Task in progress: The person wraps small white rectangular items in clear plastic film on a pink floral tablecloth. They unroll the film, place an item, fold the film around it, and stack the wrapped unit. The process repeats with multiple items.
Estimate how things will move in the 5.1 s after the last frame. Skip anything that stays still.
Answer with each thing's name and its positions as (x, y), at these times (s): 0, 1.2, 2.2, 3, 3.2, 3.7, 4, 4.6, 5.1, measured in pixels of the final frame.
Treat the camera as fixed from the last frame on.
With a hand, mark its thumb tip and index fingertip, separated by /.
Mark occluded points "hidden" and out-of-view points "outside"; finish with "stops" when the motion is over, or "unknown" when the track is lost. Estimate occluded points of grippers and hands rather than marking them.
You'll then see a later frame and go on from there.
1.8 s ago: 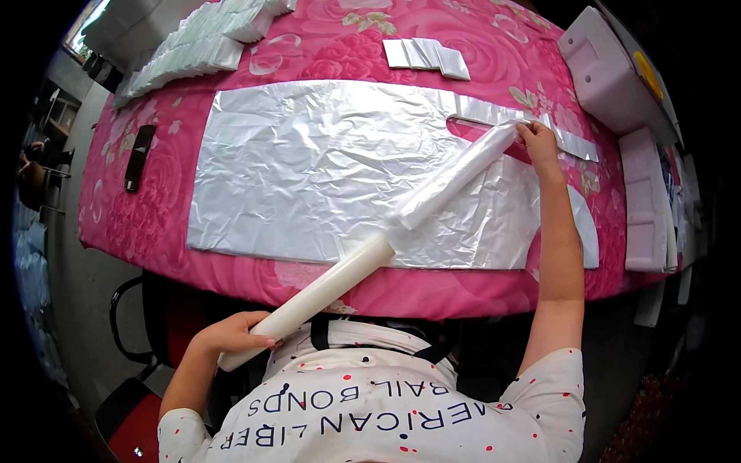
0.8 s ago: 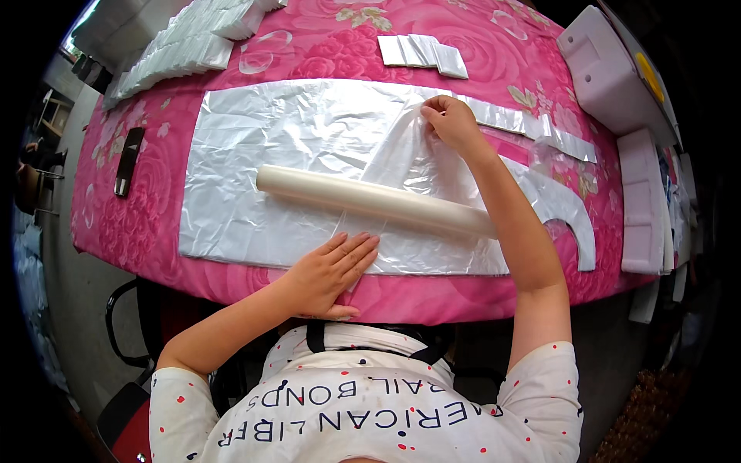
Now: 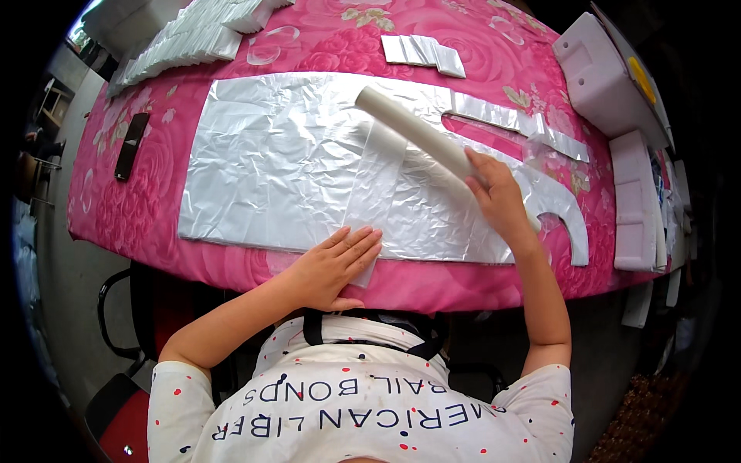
long off-white tube: (449, 150) (391, 113) stops
thin translucent plastic apron: (374, 194) (376, 207) (380, 167) (380, 167) (383, 197) (376, 193) (377, 191) (386, 201) (355, 300)
left hand: (365, 303)/(378, 245) (355, 301)/(360, 289) (382, 232)/(377, 184) (364, 199)/(376, 171) (364, 235)/(382, 213) (366, 215)/(358, 187) (366, 200)/(338, 159) (402, 238)/(385, 165) (345, 319)/(372, 276)
right hand: (468, 182)/(467, 151) (396, 243)/(371, 224) (386, 188)/(392, 200) (399, 195)/(382, 163) (408, 207)/(388, 200) (395, 208)/(394, 209) (391, 200)/(397, 206) (409, 219)/(424, 209) (391, 291)/(378, 245)

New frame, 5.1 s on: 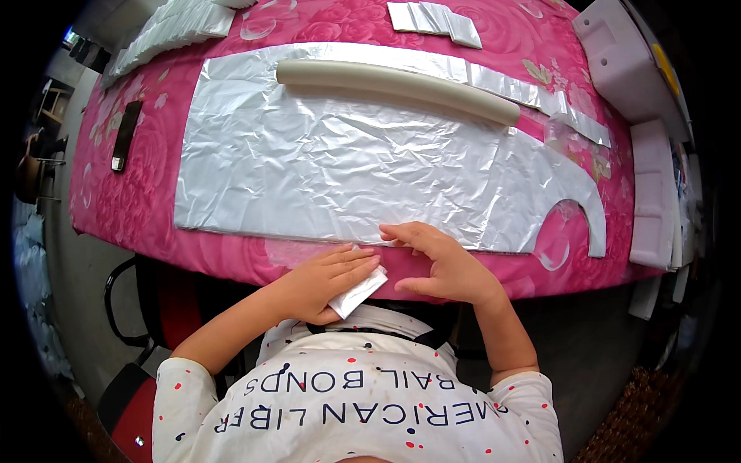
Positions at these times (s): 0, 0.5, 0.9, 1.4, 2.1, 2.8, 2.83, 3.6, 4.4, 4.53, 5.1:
long off-white tube: (401, 84) (401, 84) (401, 84) (399, 86) (402, 162) (420, 167) stops
thin translucent plastic apron: (360, 289) (374, 249) (497, 5) (469, 28) stops
thin translucent plastic apron: (353, 150) (353, 150) (353, 150) (353, 150) (353, 150) (474, 161) (474, 162) (463, 162) (456, 165) (421, 159) (358, 143)
left hand: (350, 308)/(378, 263) (344, 269)/(370, 258) (356, 283)/(376, 250) (358, 275)/(376, 243) (407, 238)/(421, 220) (417, 241)/(445, 200) (417, 241)/(445, 200) (418, 241)/(446, 199) (447, 209)/(446, 196) (382, 188)/(382, 190) (259, 145)/(265, 116)
right hand: (398, 282)/(384, 232) (397, 233)/(394, 227) (509, 13)/(515, 10) (455, 104)/(459, 77) (523, 189)/(534, 163) (575, 199)/(581, 200) (571, 197)/(577, 197) (595, 214)/(596, 217) (413, 250)/(420, 219) (398, 275)/(410, 244) (395, 282)/(416, 280)

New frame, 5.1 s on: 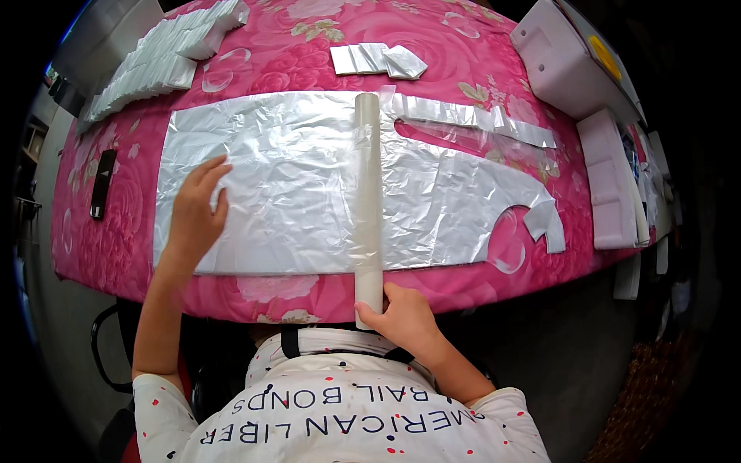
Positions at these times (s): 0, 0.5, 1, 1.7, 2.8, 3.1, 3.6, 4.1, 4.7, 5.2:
long off-white tube: (368, 203) (377, 207) (378, 204) (378, 204) (259, 197) (202, 216) (181, 214) (225, 198) (288, 212) (283, 217)
thin translucent plastic apron: (313, 183) (310, 182) (309, 180) (295, 177) (265, 182) (216, 181) (196, 181) (249, 158) (304, 176) (300, 180)
left hand: (222, 193)/(225, 166) (361, 230)/(361, 188) (362, 229)/(362, 189) (373, 233)/(365, 190) (171, 154)/(198, 152) (143, 273)/(159, 261) (204, 302)/(177, 266) (246, 313)/(266, 282) (290, 303)/(290, 296) (295, 306)/(292, 298)
right hand: (357, 306)/(378, 302) (380, 305)/(392, 301) (386, 99)/(372, 107) (200, 197)/(209, 163) (227, 317)/(200, 280) (209, 240)/(195, 212) (171, 198)/(195, 153) (201, 165)/(219, 142) (269, 184)/(284, 170) (270, 187)/(280, 171)

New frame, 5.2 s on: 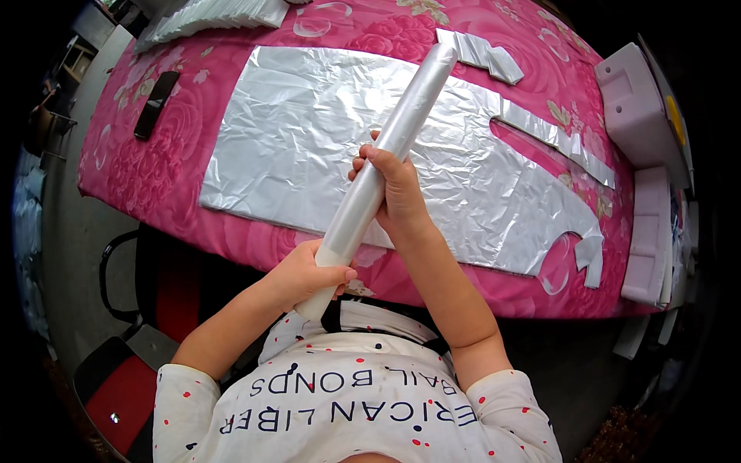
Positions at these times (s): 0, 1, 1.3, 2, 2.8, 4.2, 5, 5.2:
long off-white tube: (372, 181) (365, 229) (363, 235) (392, 231) (416, 198) (428, 117) (427, 129) (427, 129)
thin translucent plastic apron: (388, 148) (388, 202) (406, 193) (417, 180) (421, 166) (413, 197) (410, 221) (408, 222)
left hand: (359, 275)/(353, 265) (323, 286)/(322, 289) (319, 297)/(319, 292) (352, 241)/(359, 210) (391, 300)/(406, 239) (385, 304)/(409, 270) (379, 282)/(405, 235) (383, 250)/(407, 219)
right hand: (370, 147)/(375, 133) (443, 136)/(441, 145) (472, 126)/(470, 132) (475, 110)/(472, 116) (420, 201)/(440, 151) (445, 132)/(441, 104) (422, 238)/(410, 220) (424, 241)/(413, 224)

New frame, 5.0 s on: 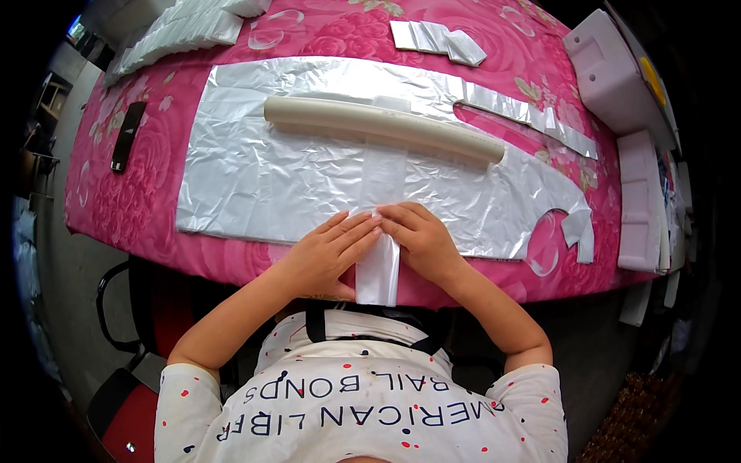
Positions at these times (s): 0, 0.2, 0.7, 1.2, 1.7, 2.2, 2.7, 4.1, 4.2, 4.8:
thin translucent plastic apron: (381, 220) (379, 221) (386, 174) (385, 170) (387, 172) (378, 221) (385, 224) (396, 197) (396, 196) (382, 196)
left hand: (358, 285)/(377, 235) (358, 253)/(377, 219) (376, 225)/(363, 171) (389, 245)/(380, 190) (367, 206)/(379, 182) (352, 249)/(367, 232) (356, 245)/(374, 231) (410, 233)/(392, 170) (411, 233)/(389, 169) (394, 237)/(359, 163)
right hand: (396, 235)/(380, 219) (398, 238)/(384, 223) (396, 196)/(398, 206) (397, 204)/(409, 166) (409, 197)/(391, 175) (398, 242)/(384, 230) (409, 244)/(401, 240) (401, 194)/(405, 212) (400, 195)/(404, 213) (394, 198)/(401, 168)

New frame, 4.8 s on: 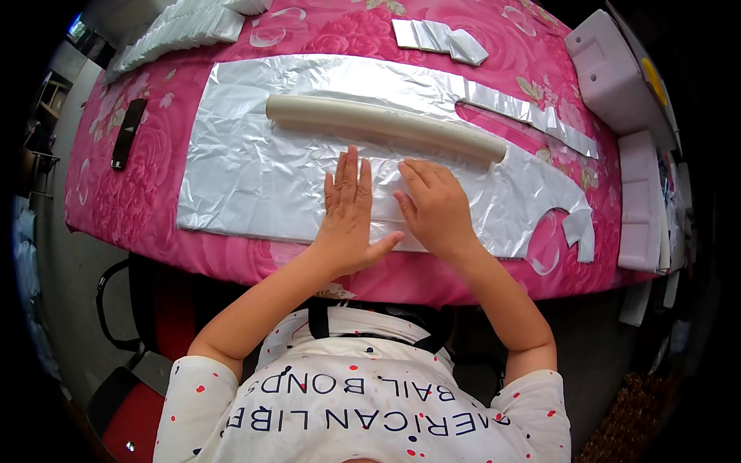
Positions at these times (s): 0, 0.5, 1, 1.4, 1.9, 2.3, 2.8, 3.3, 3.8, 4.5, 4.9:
thin translucent plastic apron: (386, 194) (295, 274) (346, 233) (466, 55) (450, 49) hidden hidden hidden hidden hidden hidden
small stack of folded white plastic aprons: (435, 37) (435, 37) (435, 37) (435, 37) (428, 46) (430, 29) (406, 159) (373, 180) (379, 196) outside outside
left hand: (397, 236)/(363, 161) (291, 300)/(301, 299) (296, 280)/(295, 263) (307, 215)/(315, 188) (401, 33)/(384, 37) (436, 30)/(432, 33) (381, 178)/(389, 156) (369, 228)/(331, 137) (359, 214)/(360, 171) outside outside
right hand: (397, 196)/(404, 166) (286, 271)/(285, 225) (351, 222)/(349, 213) (476, 54)/(484, 52) (454, 50)/(465, 56) (433, 40)/(441, 34) (409, 180)/(444, 108) (385, 208)/(388, 164) (388, 210)/(384, 188) outside outside

